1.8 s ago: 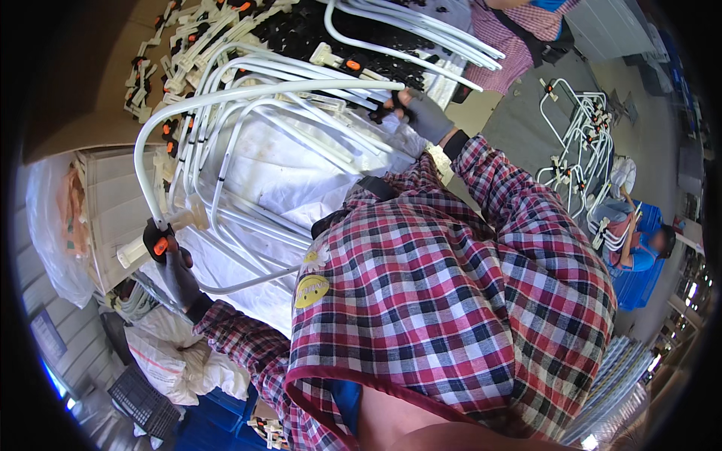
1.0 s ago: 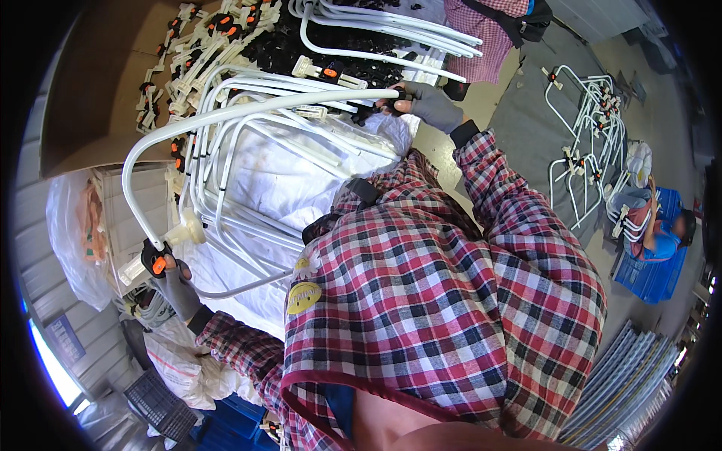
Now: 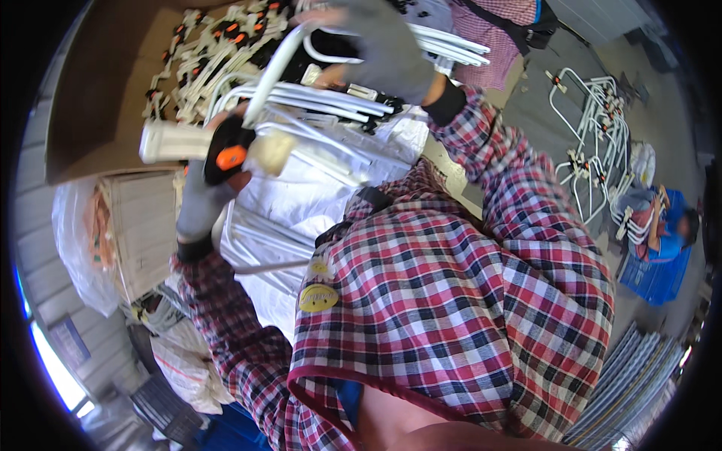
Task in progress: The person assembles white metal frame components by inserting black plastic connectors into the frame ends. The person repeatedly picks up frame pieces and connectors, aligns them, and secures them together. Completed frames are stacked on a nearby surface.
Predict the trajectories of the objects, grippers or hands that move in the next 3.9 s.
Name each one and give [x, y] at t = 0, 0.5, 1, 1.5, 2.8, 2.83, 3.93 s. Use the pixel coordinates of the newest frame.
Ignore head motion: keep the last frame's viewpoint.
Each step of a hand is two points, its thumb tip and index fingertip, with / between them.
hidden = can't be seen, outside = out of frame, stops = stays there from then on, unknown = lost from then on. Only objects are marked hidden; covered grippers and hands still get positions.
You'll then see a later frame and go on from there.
white U-shaped metal frame: [250, 114] [165, 225] [166, 228] [188, 160] [198, 193] [200, 191] [175, 326]
black and cream clamp with orange button: [229, 152] [165, 257] [166, 260] [177, 190] [193, 177] [195, 176] [175, 335]
left hand: [244, 177]/[230, 123] [177, 243]/[171, 228] [182, 268]/[166, 230] [185, 206]/[176, 172] [203, 197]/[202, 160] [204, 196]/[200, 158] [227, 269]/[217, 269]
right hand: [331, 65]/[335, 26] [379, 90]/[391, 88] [404, 86]/[406, 79] [405, 82]/[408, 78] [213, 161]/[197, 144] [212, 158]/[200, 138] [292, 194]/[280, 178]

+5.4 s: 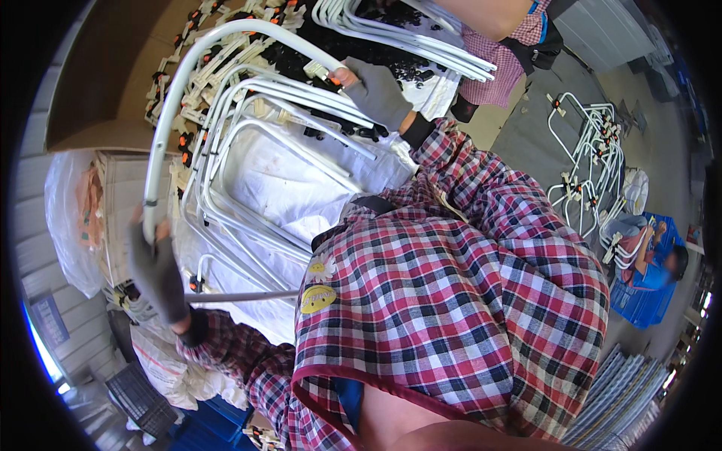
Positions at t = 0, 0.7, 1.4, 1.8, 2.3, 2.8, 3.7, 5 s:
white U-shaped metal frame: [150, 214] [150, 199] [177, 266] [181, 280] [182, 248] [196, 184] [188, 252] [207, 173]
black and cream clamp with orange button: hidden [340, 74] [340, 74] [340, 74] [340, 74] [340, 74] [340, 74] [231, 63]
small black plastic connector: hidden hidden [364, 98] [344, 96] [298, 99] [254, 52] hidden [198, 179]
left hand: [157, 223]/[143, 209] [156, 202]/[156, 189] [182, 268]/[180, 256] [188, 281]/[182, 269] [196, 245]/[180, 238] [212, 185]/[188, 170] [192, 253]/[192, 246] [217, 179]/[187, 156]
right hand: [336, 73]/[340, 78] [421, 75]/[438, 72] [366, 93]/[360, 95] [343, 105]/[342, 107] [297, 113]/[302, 97] [249, 67]/[259, 63] [340, 50]/[331, 52] [233, 73]/[224, 56]

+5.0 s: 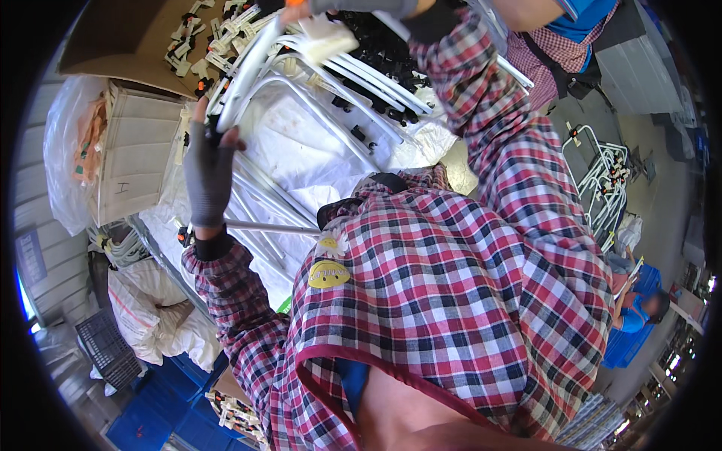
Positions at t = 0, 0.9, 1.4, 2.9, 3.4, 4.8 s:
white U-shaped metal frame: [223, 122] [190, 148] [182, 163] [238, 109] [214, 126] [197, 138]
black and cream clamp with orange button: [292, 6] [180, 167] [172, 182] [246, 87] [239, 86] [234, 90]
small black plastic connector: [213, 126] hidden hidden hidden [248, 105] [253, 108]
small black plastic connector: hidden hidden [426, 84] [271, 70] stops
left hand: [234, 129]/[206, 100] [190, 165]/[180, 150] [183, 177]/[181, 170] [261, 103]/[260, 79] [250, 99]/[259, 68] [247, 101]/[260, 74]
right hand: [286, 19]/[276, 1] [350, 139]/[349, 134] [427, 88]/[425, 79] [341, 125]/[327, 110] [366, 152]/[365, 145] [280, 80]/[264, 66]

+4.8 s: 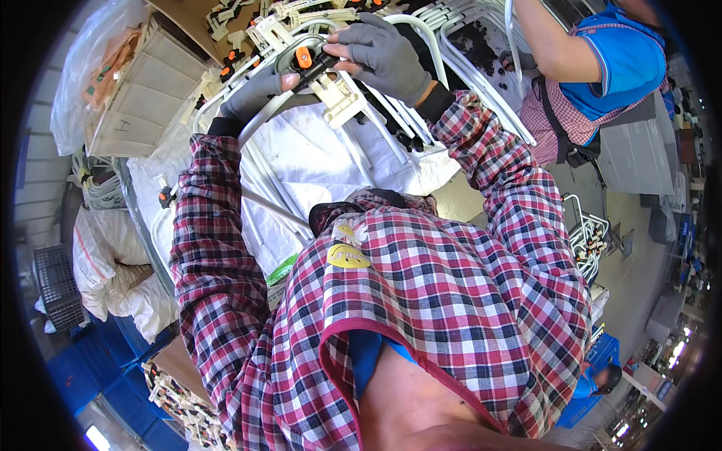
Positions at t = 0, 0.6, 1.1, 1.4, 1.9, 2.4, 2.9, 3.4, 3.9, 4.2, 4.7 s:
white U-shaped metal frame: [312, 73] [293, 75] [161, 186] [137, 219] [165, 210] [159, 217] stops
black and cream clamp with orange button: [303, 59] [297, 59] [163, 182] [139, 219] [160, 217] stops
white U-shaped metal frame: hidden hidden hidden hidden [273, 47] [260, 67] [218, 105] [162, 208] [175, 174] [164, 186] [158, 195]
small black plastic connector: hidden hidden hidden hidden hidden hidden hidden hidden hidden [431, 98] [404, 94]
left hand: [299, 76]/[312, 58] [270, 122]/[260, 92] [246, 137]/[191, 122] [204, 236]/[192, 232] [234, 233]/[224, 234] [220, 162]/[198, 151] [218, 107]/[220, 111] [168, 210]/[176, 213] [181, 171]/[184, 166] [169, 184]/[173, 179] [165, 194]/[169, 192]
right hand: [336, 69]/[327, 50] [407, 61]/[417, 44] [302, 153]/[293, 141] [353, 135]/[353, 126] [414, 108]/[422, 87] [417, 89]/[425, 84] [459, 95]/[453, 100] [442, 85]/[442, 83] [446, 77]/[441, 76] [438, 95]/[435, 92] [399, 99]/[392, 98]

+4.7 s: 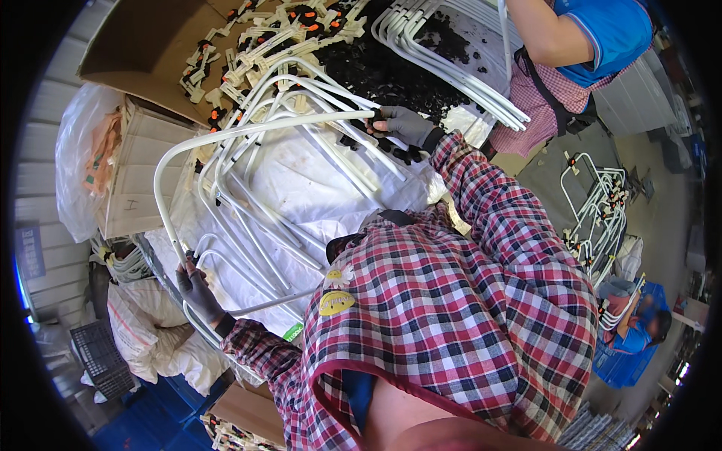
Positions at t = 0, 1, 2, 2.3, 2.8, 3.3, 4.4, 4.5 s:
white U-shaped metal frame: [184, 262] [221, 202] [241, 194] [203, 224] [183, 250] [223, 174] [201, 213] [198, 216]
black and cream clamp with orange button: hidden hidden [365, 10] [378, 37] [402, 104] [315, 29] [196, 230] [194, 234]
small black plastic connector: [378, 115] [359, 104] hidden hidden hidden [216, 180] hidden hidden
left hand: [188, 263]/[192, 260] [222, 203]/[212, 188] [234, 194]/[236, 186] [203, 227]/[202, 221] [188, 253]/[188, 245] [231, 178]/[208, 150] [207, 226]/[201, 218] [205, 231]/[199, 223]
right hand: [374, 121]/[368, 122] [352, 119]/[354, 103] [377, 27]/[384, 26] [408, 43]/[415, 40] [393, 69]/[384, 78] [299, 52]/[299, 54] [395, 98]/[392, 79] [395, 98]/[393, 80]

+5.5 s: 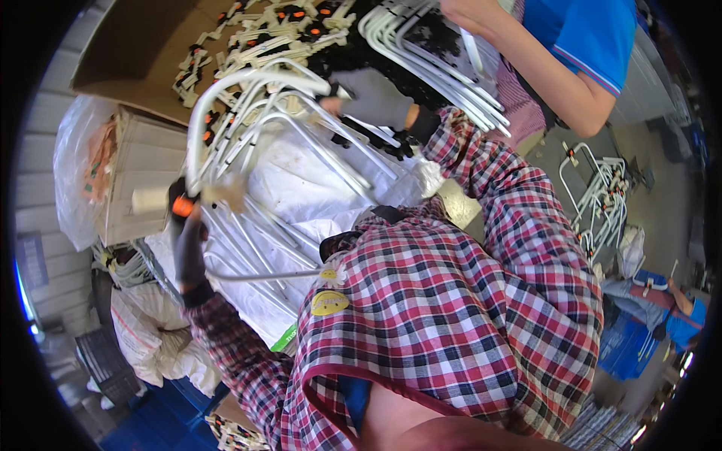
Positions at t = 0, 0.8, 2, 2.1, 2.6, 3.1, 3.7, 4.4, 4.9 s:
white U-shaped metal frame: [193, 184] [347, 114] [283, 123] [286, 124] [292, 126] [320, 118] [216, 105] [204, 281] [186, 282]
black and cream clamp with orange button: [183, 204] [314, 136] [274, 114] [276, 113] [282, 113] [310, 108] [202, 99] [199, 282] [179, 287]
small black plastic connector: [335, 90] [341, 123] [294, 109] [297, 108] [305, 111] [331, 107] [227, 78] hidden hidden
left hand: [196, 205]/[188, 183] [324, 163]/[332, 94] [264, 120]/[297, 102] [266, 120]/[300, 101] [273, 128]/[292, 104] [310, 142]/[306, 107] [196, 265]/[172, 275] [282, 285]/[263, 281] [258, 285]/[237, 283]
right hand: [330, 101]/[340, 94] [425, 137]/[437, 127] [398, 144]/[387, 135] [363, 115]/[348, 104] [319, 114]/[304, 99] [338, 91]/[344, 72] [421, 108]/[434, 127] [385, 170]/[386, 166] [396, 119]/[398, 100]

